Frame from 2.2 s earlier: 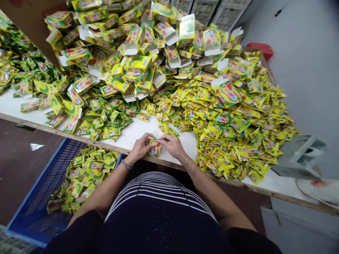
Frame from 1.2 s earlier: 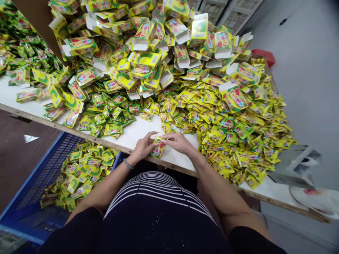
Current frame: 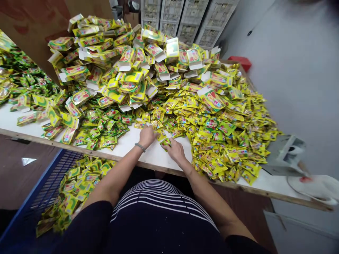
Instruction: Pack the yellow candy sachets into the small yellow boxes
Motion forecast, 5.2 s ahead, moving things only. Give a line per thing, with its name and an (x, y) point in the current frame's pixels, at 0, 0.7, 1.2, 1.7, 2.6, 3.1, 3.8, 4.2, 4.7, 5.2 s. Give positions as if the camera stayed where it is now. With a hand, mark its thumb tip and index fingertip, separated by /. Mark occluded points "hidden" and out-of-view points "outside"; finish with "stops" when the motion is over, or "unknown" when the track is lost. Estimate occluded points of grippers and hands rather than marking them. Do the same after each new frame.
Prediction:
bunch of yellow and green candy sachets: (164, 142) (162, 145) (160, 152) (160, 151) (172, 146) (174, 139) (163, 141) (160, 143) hidden hidden
small yellow box: hidden hidden hidden hidden (157, 146) (155, 146) (158, 155) stops
left hand: (158, 133)/(153, 132) (161, 146)/(157, 143) (116, 109)/(111, 94) (109, 98)/(111, 94) (158, 140)/(159, 135) (164, 149)/(159, 149) (164, 154)/(162, 149) (163, 153)/(162, 148) (162, 152)/(157, 151) (157, 151)/(154, 142)
right hand: (165, 145)/(167, 144) (158, 143)/(160, 138) (159, 150)/(161, 151) (159, 149)/(162, 151) (170, 141)/(172, 142) (171, 137)/(172, 135) (161, 141)/(162, 141) (159, 145)/(157, 141) (155, 148)/(156, 152) (160, 149)/(161, 142)

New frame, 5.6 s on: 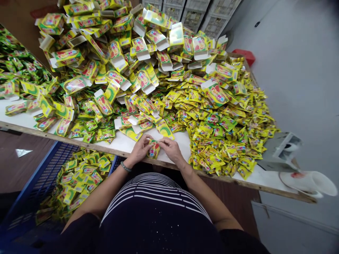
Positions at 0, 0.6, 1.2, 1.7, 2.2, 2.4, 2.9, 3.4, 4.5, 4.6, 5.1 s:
small yellow box: (165, 130) (165, 130) (165, 130) (165, 130) (162, 133) (149, 143) (147, 136) (149, 145) (146, 144) (146, 144) (150, 145)
right hand: (157, 142)/(156, 141) (154, 142)/(155, 143) (157, 140)/(156, 141) (155, 141)/(151, 140) (166, 132)/(163, 127) (162, 130)/(157, 125) (168, 128)/(165, 127) (163, 133)/(160, 132) (159, 136)/(162, 131) (159, 136)/(163, 130) (158, 136)/(156, 135)

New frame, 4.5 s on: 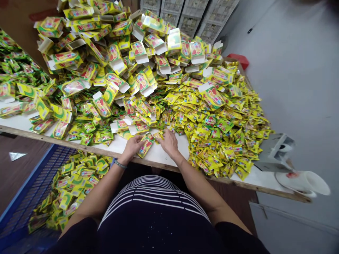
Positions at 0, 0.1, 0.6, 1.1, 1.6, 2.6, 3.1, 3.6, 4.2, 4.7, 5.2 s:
small yellow box: (145, 146) (144, 146) (149, 147) (147, 148) (147, 148) (145, 148) (145, 148) (111, 154) hidden hidden hidden
left hand: (149, 141)/(146, 140) (149, 141)/(147, 139) (153, 143)/(153, 140) (153, 145)/(152, 140) (152, 143)/(151, 139) (148, 141)/(142, 135) (147, 141)/(144, 135) (119, 151)/(118, 145) (133, 124)/(138, 133) (154, 140)/(147, 132) (153, 141)/(150, 136)
right hand: (157, 138)/(161, 133) (158, 138)/(161, 132) (157, 138)/(155, 137) (153, 137)/(154, 132) (152, 137)/(148, 130) (148, 139)/(145, 139) (149, 139)/(146, 138) (145, 132)/(144, 127) (163, 134)/(163, 131) (159, 129)/(161, 116) (169, 126)/(170, 129)

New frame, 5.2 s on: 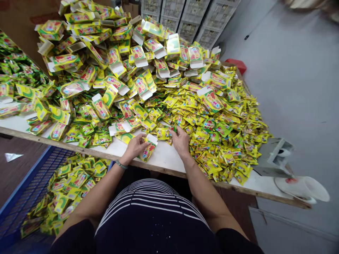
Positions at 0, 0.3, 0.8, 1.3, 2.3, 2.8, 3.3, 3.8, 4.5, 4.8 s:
green candy sachet: (173, 131) (173, 132) (162, 142) (166, 137) hidden hidden hidden hidden hidden hidden
yellow candy sachet: hidden hidden hidden hidden (157, 129) (151, 135) (153, 140) (150, 141) hidden hidden
left hand: (151, 144)/(148, 138) (156, 144)/(153, 139) (158, 145)/(157, 140) (158, 147)/(156, 140) (150, 142)/(146, 138) (151, 142)/(146, 140) (151, 146)/(149, 140) (153, 148)/(152, 140) (152, 149)/(151, 145) (152, 148)/(151, 145)
right hand: (168, 128)/(169, 132) (172, 128)/(172, 132) (160, 137)/(163, 141) (166, 136)/(169, 137) (161, 128)/(158, 122) (158, 131)/(161, 133) (155, 139)/(157, 139) (151, 140)/(151, 136) (144, 141)/(141, 136) (151, 141)/(148, 134)

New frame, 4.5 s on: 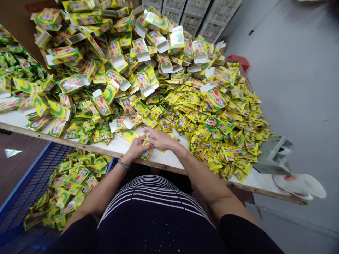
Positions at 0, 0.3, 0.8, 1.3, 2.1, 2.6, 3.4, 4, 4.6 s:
small yellow box: (147, 150) (148, 148) (148, 145) (151, 144) (147, 146) (141, 149) hidden hidden hidden
green candy sachet: hidden hidden hidden hidden hidden hidden (101, 136) (121, 130) (147, 141)
left hand: (154, 146)/(153, 142) (155, 145)/(153, 142) (152, 141)/(144, 132) (153, 144)/(149, 133) (149, 140)/(148, 135) (142, 140)/(140, 136) (112, 141)/(111, 137) (120, 132)/(119, 132) (149, 138)/(144, 136)
right hand: (146, 139)/(143, 133) (153, 138)/(151, 131) (157, 136)/(157, 133) (157, 138)/(156, 137) (152, 138)/(149, 136) (147, 148)/(145, 136) (157, 136)/(154, 129) (162, 136)/(165, 132) (157, 136)/(155, 130)

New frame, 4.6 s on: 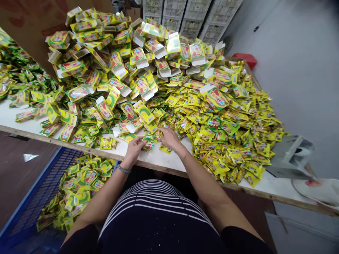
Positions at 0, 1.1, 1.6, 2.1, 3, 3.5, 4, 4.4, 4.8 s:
small yellow box: (149, 142) hidden (146, 143) (150, 147) (157, 154) (159, 150) (158, 156) stops
bunch of yellow and green candy sachets: (165, 146) (167, 145) (171, 143) (165, 141) (162, 142) (161, 140) hidden hidden hidden
small yellow box with green swirl: hidden hidden (140, 118) (152, 128) stops
right hand: (159, 139)/(157, 133) (166, 144)/(166, 145) (171, 143)/(171, 141) (165, 139)/(164, 138) (159, 136)/(163, 137) (161, 138)/(163, 138) (157, 148)/(159, 152) (165, 147)/(164, 144) (164, 147)/(163, 143)

